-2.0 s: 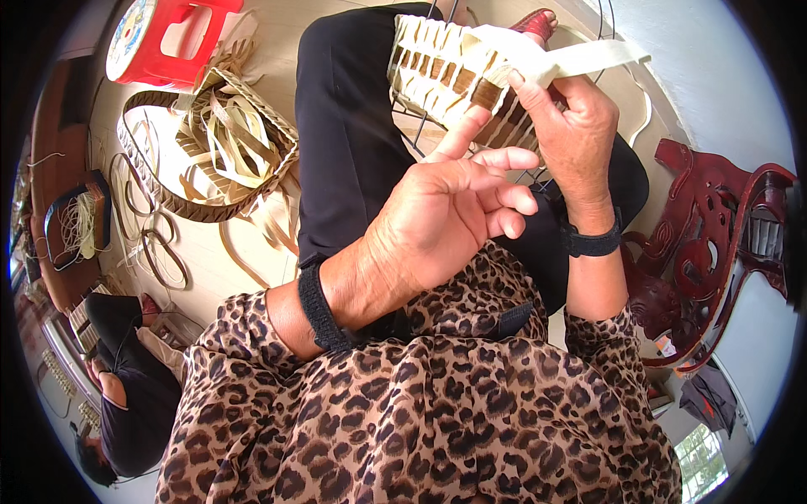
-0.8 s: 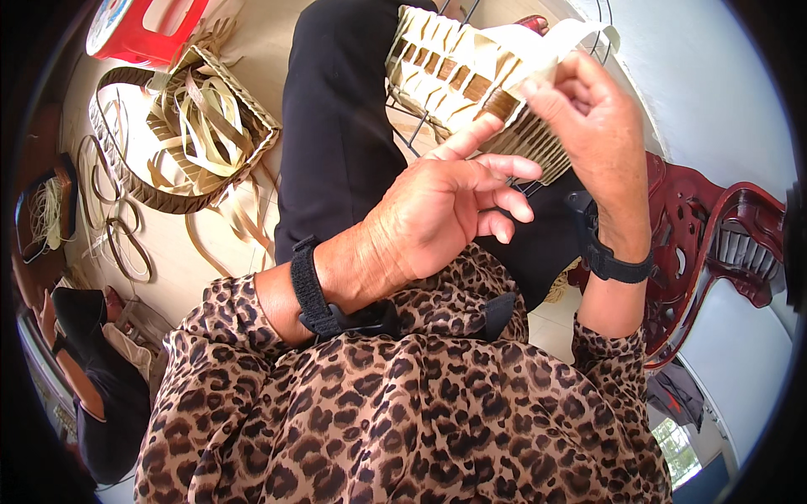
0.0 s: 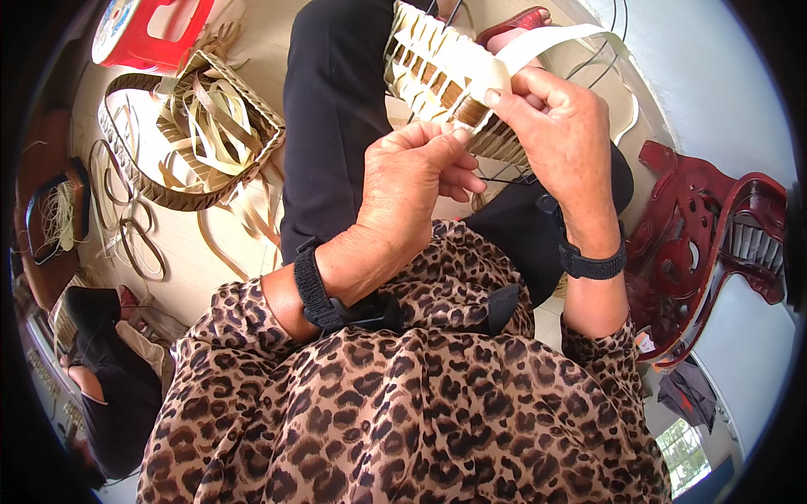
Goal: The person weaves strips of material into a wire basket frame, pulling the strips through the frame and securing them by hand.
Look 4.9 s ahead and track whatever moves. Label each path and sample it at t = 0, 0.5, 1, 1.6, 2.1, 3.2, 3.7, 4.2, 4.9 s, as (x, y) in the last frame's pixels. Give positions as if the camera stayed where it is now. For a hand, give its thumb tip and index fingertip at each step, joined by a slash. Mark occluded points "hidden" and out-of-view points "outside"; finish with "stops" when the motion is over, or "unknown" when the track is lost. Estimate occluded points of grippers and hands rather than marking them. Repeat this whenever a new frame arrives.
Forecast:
partly woven wire-frame basket: (460, 83) (456, 83) (467, 80) (491, 79) (478, 76) (469, 88) (498, 96) (498, 95) (482, 85)
long cream weaving strip: (520, 53) (445, 130) (451, 145) (476, 154) (461, 146) (539, 209) (546, 210) (545, 206) (491, 170)
left hand: (468, 121)/(474, 134) (440, 135)/(445, 147) (441, 163)/(443, 179) (480, 156)/(477, 178) (439, 137)/(460, 124) (494, 193)/(509, 177) (494, 119)/(505, 8) (486, 118)/(503, 23) (442, 100)/(452, 11)
right hand: (506, 83)/(517, 87) (510, 94)/(506, 81) (516, 74)/(517, 75) (558, 51)/(559, 81) (549, 36)/(539, 52) (540, 119)/(534, 36) (545, 122)/(551, 41) (542, 111)/(543, 36) (515, 125)/(520, 139)

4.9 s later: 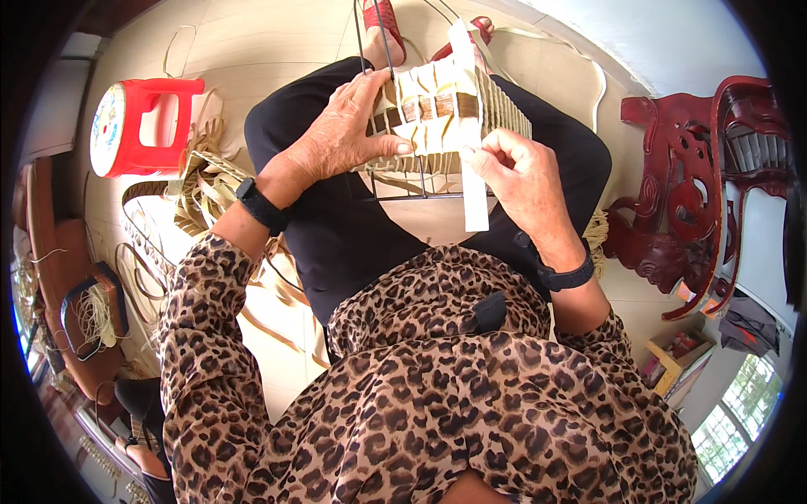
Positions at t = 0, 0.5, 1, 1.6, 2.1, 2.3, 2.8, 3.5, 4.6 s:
long cream weaving strip: (474, 189) (458, 174) (466, 165) (477, 181) (489, 184) (492, 186) (494, 184) (479, 185) (462, 195)
left hand: (414, 142)/(395, 60) (407, 140)/(380, 58) (412, 142)/(381, 56) (451, 152)/(438, 49) (462, 160)/(421, 55) (459, 175)/(428, 54) (455, 148)/(442, 58) (459, 128)/(443, 56) (426, 147)/(416, 113)
right hand: (480, 141)/(491, 152) (476, 168)/(477, 145) (479, 158)/(478, 144) (481, 168)/(471, 150) (480, 171)/(475, 151) (482, 170)/(479, 154) (487, 171)/(484, 155) (481, 208)/(484, 185) (471, 191)/(488, 178)

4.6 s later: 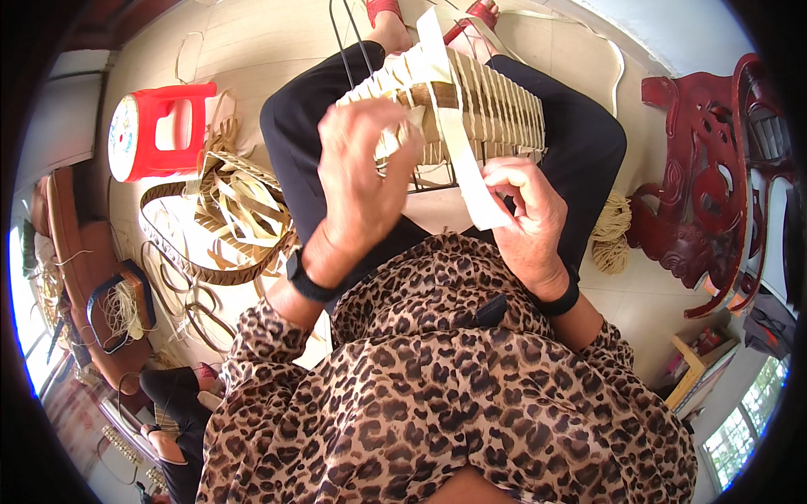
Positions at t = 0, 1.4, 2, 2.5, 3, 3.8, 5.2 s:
long cream weaving strip: (472, 183) (459, 158) (479, 156) (458, 198) (481, 173) (501, 209) (489, 165)
left hand: (430, 135)/(416, 102) (474, 191)/(469, 173) (474, 234)/(499, 206) (505, 276)/(517, 268) (534, 352)/(595, 246) (547, 341)/(557, 339) (456, 41)/(451, 34)
right hand: (481, 178)/(497, 164) (481, 175)/(499, 155) (479, 204)/(473, 189) (513, 282)/(491, 178) (511, 214)/(501, 203) (507, 153)/(492, 164) (494, 189)/(520, 163)

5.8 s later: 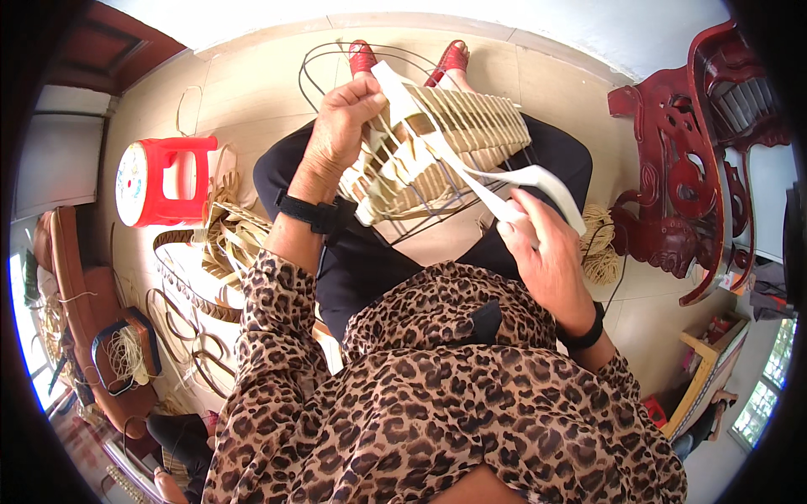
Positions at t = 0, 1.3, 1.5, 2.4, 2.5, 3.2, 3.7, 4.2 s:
long cream weaving strip: (482, 192) (450, 202) (450, 202) (472, 231) (475, 231) (460, 227) (456, 230) (470, 222)
left hand: (391, 84)/(396, 85) (383, 84)/(386, 90) (362, 92)/(361, 102) (348, 67)/(382, 76) (355, 68)/(383, 78) (343, 68)/(384, 82) (364, 74)/(389, 79) (404, 103)/(408, 116)
right hand: (509, 215)/(523, 192) (473, 188)/(481, 181) (471, 198)/(478, 197) (629, 312)/(633, 322) (636, 321)/(641, 328) (522, 242)/(530, 250) (663, 291)/(667, 288) (453, 181)/(465, 190)

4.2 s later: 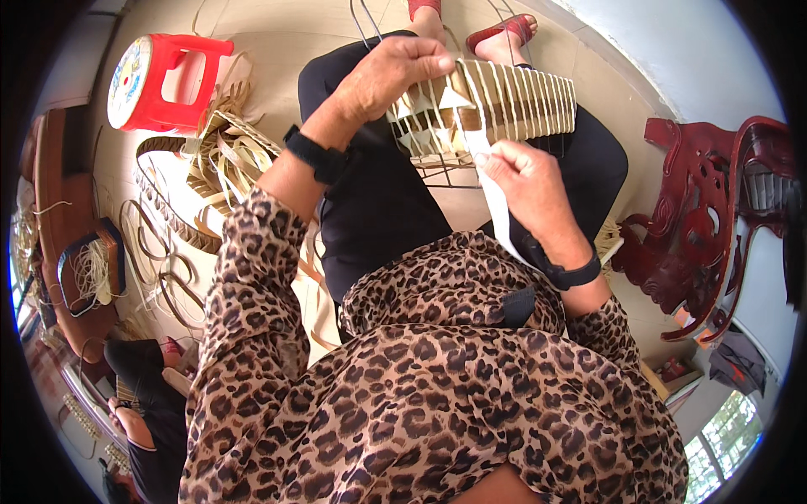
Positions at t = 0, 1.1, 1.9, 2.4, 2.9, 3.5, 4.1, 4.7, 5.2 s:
partly woven wire-frame basket: (479, 111) (483, 94) (480, 87) (491, 91) (480, 89) (471, 110) (491, 111) (507, 106) (500, 117)
long cream weaving strip: (492, 192) (502, 157) (499, 152) (511, 146) (509, 158) (513, 186) (522, 201) (534, 202) (533, 205)
left hand: (461, 51)/(456, 66) (469, 45)/(470, 29) (434, 103)/(438, 87) (453, 64)/(451, 54) (445, 38)/(437, 40) (453, 39)/(465, 36) (466, 35)/(494, 46) (469, 50)/(495, 52) (477, 53)/(506, 54)
right hand: (487, 145)/(494, 158) (506, 134)/(511, 155) (514, 156)/(507, 167) (523, 139)/(517, 155) (514, 104)/(533, 131) (491, 49)/(496, 57) (527, 73)/(516, 73) (537, 99)/(517, 77) (539, 103)/(520, 83)

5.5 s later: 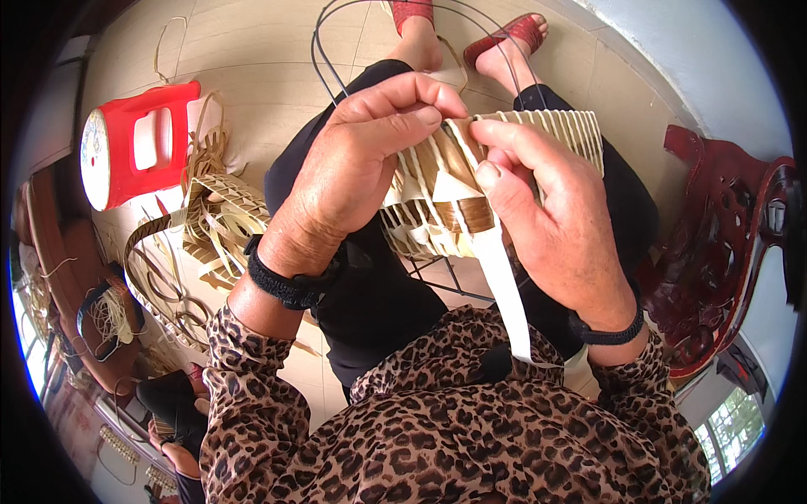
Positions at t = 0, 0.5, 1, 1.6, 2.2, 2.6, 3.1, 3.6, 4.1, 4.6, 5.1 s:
partly woven wire-frame basket: (467, 183) (471, 185) (500, 186) (486, 187) (472, 163) (468, 161) (456, 157) (450, 146) (444, 115) (431, 114) (444, 113)
long cream weaving strip: (502, 283) (521, 277) (549, 280) (527, 282) (484, 276) (461, 273) (450, 264) (417, 222) (443, 193) (487, 171) (509, 169)
left hand: (438, 107)/(473, 96) (441, 126)/(461, 69) (488, 118)/(506, 76) (470, 98)/(492, 95) (431, 110)/(441, 102) (452, 153)/(418, 116) (424, 128)/(413, 101) (396, 127)/(381, 73) (351, 68)/(343, 43) (424, 121)/(428, 140) (444, 108)/(447, 134)
right hand: (501, 156)/(492, 122) (501, 120)/(502, 111) (520, 107)/(544, 114) (505, 102)/(512, 118) (487, 177)/(505, 169) (455, 176)/(472, 163) (450, 159)/(461, 140) (436, 228)/(454, 231) (461, 192)/(459, 193) (502, 177)/(499, 188) (521, 186)/(518, 195)

